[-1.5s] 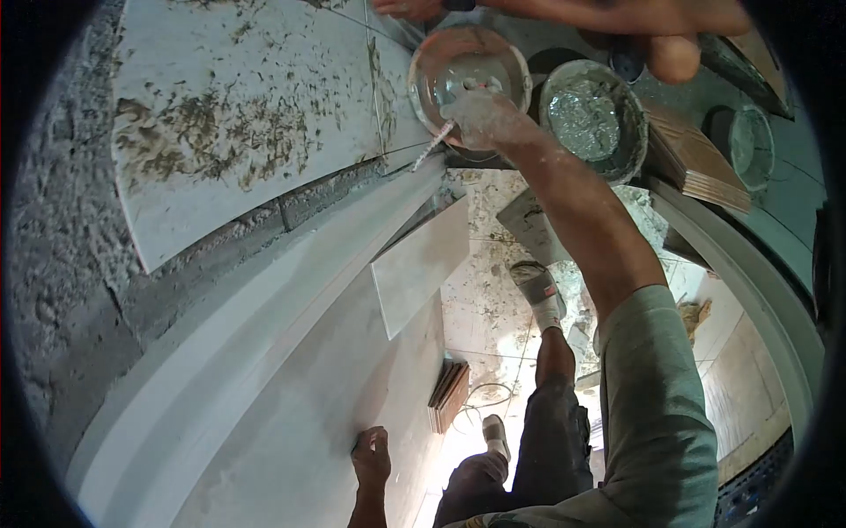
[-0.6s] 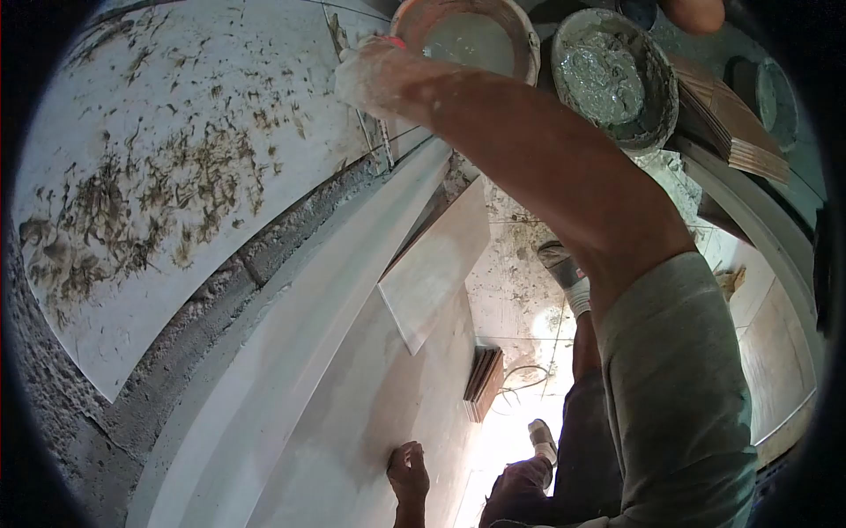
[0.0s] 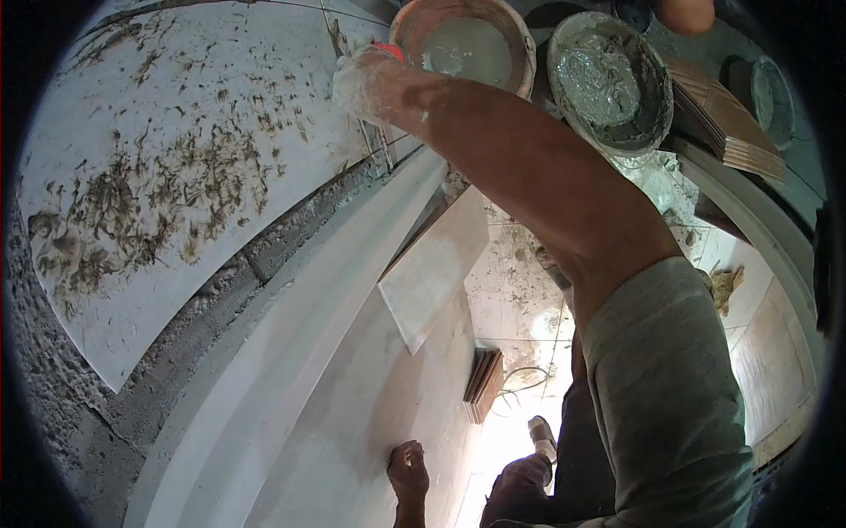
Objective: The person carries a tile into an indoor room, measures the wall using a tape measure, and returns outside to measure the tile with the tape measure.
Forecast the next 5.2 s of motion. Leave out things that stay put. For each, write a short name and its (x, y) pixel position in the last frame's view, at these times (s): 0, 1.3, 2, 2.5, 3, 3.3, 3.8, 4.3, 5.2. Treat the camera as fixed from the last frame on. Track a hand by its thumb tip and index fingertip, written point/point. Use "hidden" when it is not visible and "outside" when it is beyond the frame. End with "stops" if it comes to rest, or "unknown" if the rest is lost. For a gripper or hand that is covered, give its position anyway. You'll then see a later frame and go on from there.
red tape measure: (385, 53) (377, 52) (377, 52) (386, 55) (514, 172) (557, 362) outside outside outside
left hand: (417, 448)/(416, 446) (415, 445)/(415, 443) (415, 442)/(415, 440) (416, 440)/(416, 439) (417, 444)/(416, 438) (420, 450)/(423, 442) outside/(483, 516) outside outside
right hand: (376, 104)/(363, 99) (397, 55)/(385, 50) (397, 96)/(379, 96) (395, 98)/(381, 99) (513, 185)/(510, 178) (540, 347)/(536, 340) outside outside outside

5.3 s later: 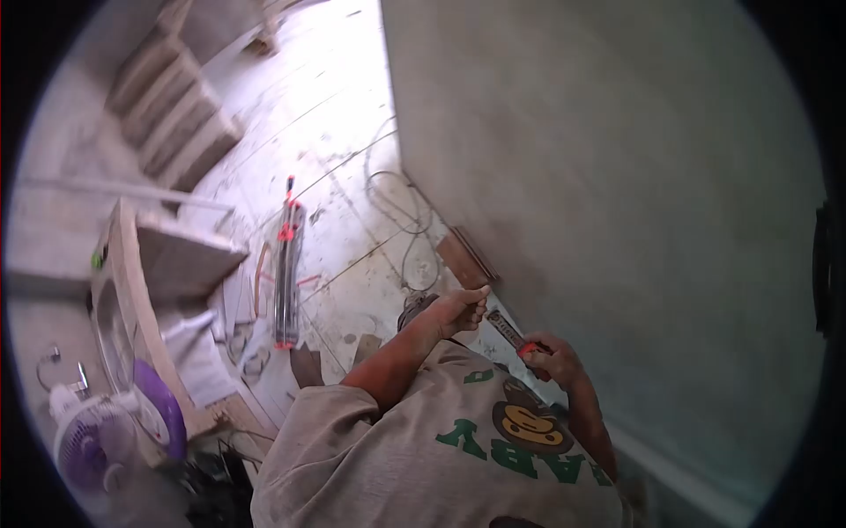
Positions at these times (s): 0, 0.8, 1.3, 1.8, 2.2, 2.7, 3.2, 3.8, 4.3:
red tape measure: (533, 354) (313, 125) (268, 56) (287, 5) outside outside outside outside outside
left hand: (487, 287)/(483, 300) (277, 173)/(288, 179) (253, 51)/(272, 54) outside/(299, 1) outside outside outside outside outside
right hand: (529, 355)/(526, 344) (300, 117)/(304, 124) (259, 52)/(262, 56) outside outside (333, 45)/(330, 50) (291, 16)/(288, 15) (288, 49)/(285, 55) (337, 47)/(335, 48)

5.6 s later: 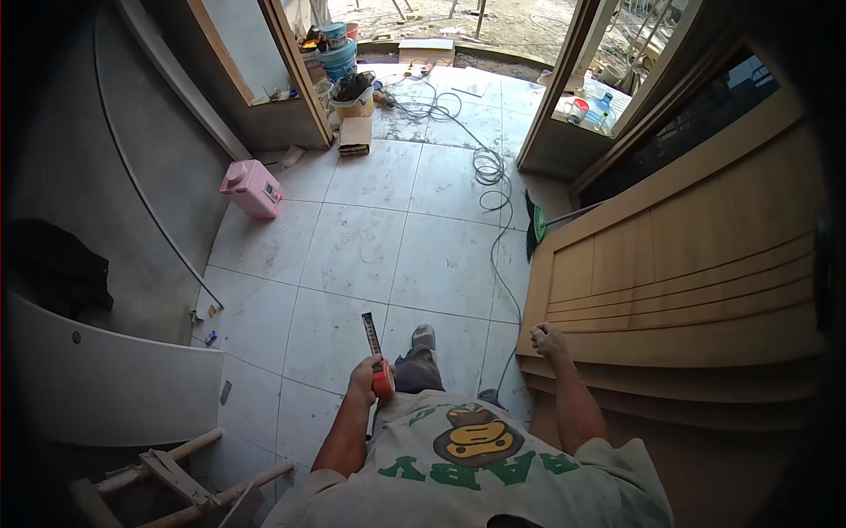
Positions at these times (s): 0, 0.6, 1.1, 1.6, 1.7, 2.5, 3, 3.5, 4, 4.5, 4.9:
red tape measure: (382, 380) (389, 129) (419, 51) (451, 35) (459, 34) (477, 14) (515, 35) (505, 54) (503, 75) (502, 85) (497, 94)
left hand: (378, 352)/(384, 359) (386, 114)/(389, 120) (419, 44)/(421, 47) (449, 29)/(451, 32) (457, 30)/(459, 32) (472, 12)/(474, 13) (507, 35)/(509, 37) (496, 55)/(498, 56) (495, 75)/(496, 77) (495, 83)/(497, 85) (490, 91)/(492, 95)
right hand: (533, 329)/(534, 332) (521, 198)/(525, 205) (511, 90)/(514, 96) (535, 74)/(536, 78) (547, 54)/(549, 59) (539, 19)/(541, 21) (513, 19)/(511, 21) (502, 37)/(502, 39) (468, 69)/(467, 71) (468, 69)/(467, 71) (471, 65)/(466, 65)

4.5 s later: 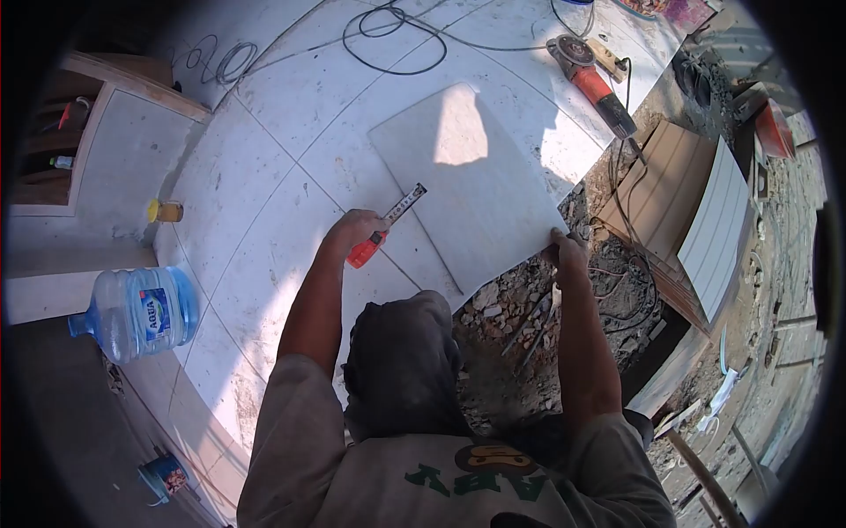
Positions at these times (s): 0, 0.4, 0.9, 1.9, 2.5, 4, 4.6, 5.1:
red tape measure: (365, 248) (338, 189) (332, 177) (336, 174) (321, 171) (346, 175) (348, 174) (357, 202)
left hand: (389, 224)/(382, 233) (362, 172)/(353, 178) (349, 159)/(339, 168) (357, 140)/(354, 140) (364, 133)/(361, 138) (364, 136)/(363, 138) (363, 135)/(363, 137) (376, 159)/(374, 162)
right hand: (554, 229)/(553, 231) (550, 219)/(562, 208) (443, 152)/(444, 137) (384, 134)/(376, 121) (382, 132)/(377, 121) (380, 129)/(378, 122) (381, 126)/(377, 122) (394, 154)/(395, 151)

